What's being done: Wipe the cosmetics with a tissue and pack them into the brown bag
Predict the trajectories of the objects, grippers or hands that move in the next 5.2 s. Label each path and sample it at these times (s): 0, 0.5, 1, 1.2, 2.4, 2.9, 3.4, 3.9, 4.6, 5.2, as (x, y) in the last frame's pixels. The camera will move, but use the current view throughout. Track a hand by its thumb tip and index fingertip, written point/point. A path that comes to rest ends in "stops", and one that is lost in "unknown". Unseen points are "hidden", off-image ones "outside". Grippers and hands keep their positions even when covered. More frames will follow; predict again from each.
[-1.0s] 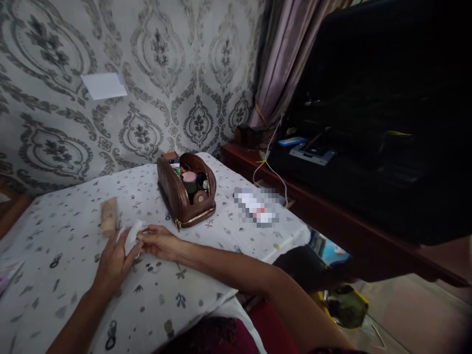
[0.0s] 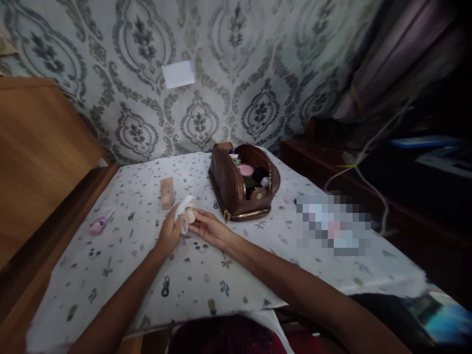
white tissue: (182, 209) (183, 213) (184, 220) (182, 219) (180, 220) (176, 215) (176, 224) (170, 219) (182, 229) (181, 243)
small jar with yellow lid: (190, 215) (187, 221) (192, 219) (194, 213) (187, 223) (189, 220) (183, 227) (180, 222) (188, 213) (189, 218)
left hand: (184, 214)/(185, 205) (182, 213)/(186, 218) (180, 212)/(193, 209) (184, 217)/(190, 204) (184, 210)/(189, 217) (187, 214)/(191, 214) (183, 212)/(186, 223) (182, 213)/(182, 215) (192, 227)/(190, 206) (187, 219)/(187, 219)
right hand: (192, 213)/(189, 211) (186, 223)/(187, 215) (185, 225)/(195, 206) (187, 220)/(194, 209) (185, 230)/(186, 220) (184, 228)/(185, 210) (184, 233)/(180, 222) (182, 230)/(186, 221) (186, 221)/(192, 218) (191, 228)/(190, 219)

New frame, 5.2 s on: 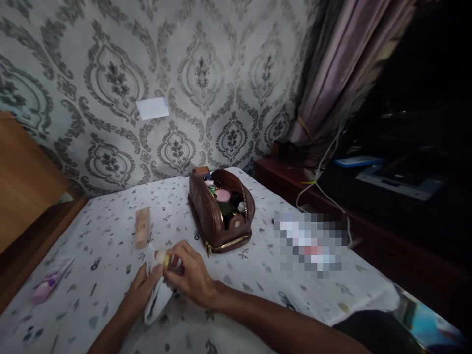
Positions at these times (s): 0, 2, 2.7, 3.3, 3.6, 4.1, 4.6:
white tissue: (155, 293) hidden (184, 282) (222, 220) (216, 222) stops
small jar with yellow lid: (162, 260) (194, 272) (197, 269) (253, 190) (236, 198) (227, 209) (223, 209)
right hand: (165, 272)/(164, 261) (190, 280)/(187, 272) (202, 273)/(196, 252) (257, 194)/(253, 183) (241, 201)/(235, 198) (228, 214)/(230, 216) (224, 214)/(222, 210)

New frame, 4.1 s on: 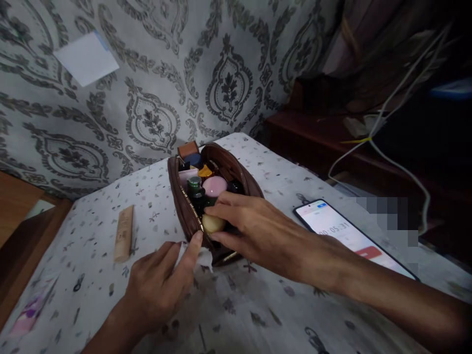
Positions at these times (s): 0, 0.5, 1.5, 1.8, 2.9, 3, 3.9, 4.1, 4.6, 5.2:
white tissue: (198, 257) (196, 258) (198, 260) (186, 256) (186, 248) (187, 248) (22, 316) (28, 312) (147, 329) (139, 310)
pink and white cosmetic tube: (33, 309) (33, 309) (33, 309) (33, 309) (33, 309) (33, 309) hidden hidden (159, 272) (169, 303)
left hand: (187, 258)/(203, 230) (186, 258)/(203, 231) (189, 261)/(203, 232) (188, 262)/(201, 231) (183, 239)/(189, 220) (183, 239)/(189, 219) (22, 315)/(24, 307) (23, 323)/(31, 310) (144, 342)/(144, 303) (140, 305)/(138, 283)
right hand: (214, 231)/(217, 233) (210, 228)/(205, 222) (205, 222)/(200, 223) (205, 227)/(201, 226) (244, 199)/(239, 176) (244, 198)/(239, 176) (144, 333)/(144, 326) (115, 353)/(126, 340) (127, 308)/(121, 312) (151, 280)/(145, 308)

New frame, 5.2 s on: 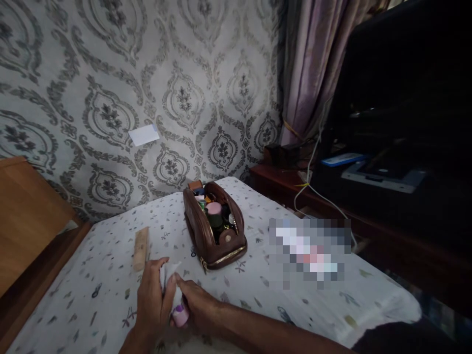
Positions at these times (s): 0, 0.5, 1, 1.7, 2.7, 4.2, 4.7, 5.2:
white tissue: (168, 277) (145, 270) (149, 278) (169, 296) (172, 289) (171, 303) (150, 297) (134, 326)
pink and white cosmetic tube: (178, 303) (161, 291) (168, 287) (175, 290) (178, 291) (177, 292) (164, 298) (156, 316)
left hand: (169, 273)/(168, 261) (149, 264)/(147, 276) (147, 268)/(144, 259) (167, 285)/(173, 289) (170, 264)/(174, 273) (178, 286)/(178, 286) (150, 303)/(154, 288) (133, 330)/(143, 305)
right hand: (170, 272)/(163, 294) (158, 324)/(162, 289) (172, 301)/(174, 287) (176, 296)/(177, 289) (177, 298)/(176, 290) (183, 298)/(175, 289) (170, 307)/(168, 294) (169, 317)/(167, 308)

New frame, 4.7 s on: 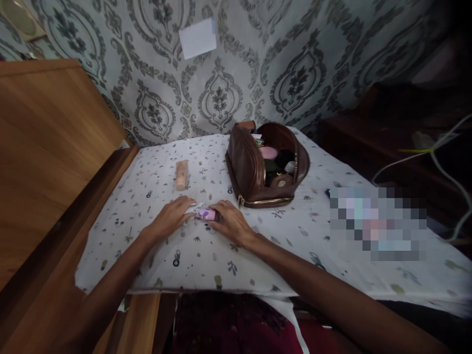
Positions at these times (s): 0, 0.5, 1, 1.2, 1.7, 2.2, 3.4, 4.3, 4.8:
white tissue: (193, 209) (183, 223) (196, 229) (181, 224) (197, 220) (215, 227) (200, 202) (224, 213) (208, 213)
pink and white cosmetic tube: (205, 213) (199, 222) (204, 221) (198, 222) (208, 204) (210, 208) (212, 222) (217, 202) (218, 213)
left hand: (194, 213)/(196, 205) (182, 224)/(189, 213) (199, 225)/(200, 217) (184, 226)/(184, 223) (188, 220)/(195, 217) (214, 224)/(216, 207) (202, 200)/(205, 190) (217, 236)/(235, 223) (207, 219)/(211, 196)
right hand: (208, 220)/(207, 212) (208, 226)/(207, 220) (209, 227)/(209, 215) (208, 226)/(205, 215) (212, 203)/(209, 207) (212, 201)/(206, 213) (210, 207)/(202, 219) (218, 192)/(212, 201) (216, 196)/(213, 204)

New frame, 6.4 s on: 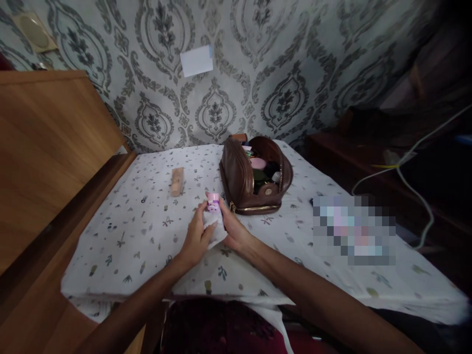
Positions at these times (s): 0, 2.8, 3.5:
white tissue: (214, 228) (252, 203) (253, 202)
pink and white cosmetic tube: (213, 206) (306, 156) (285, 162)
left hand: (214, 220)/(209, 202) (244, 193)/(256, 184) (247, 191)/(259, 182)
right hand: (216, 196)/(203, 196) (315, 164)/(312, 149) (289, 166)/(281, 166)

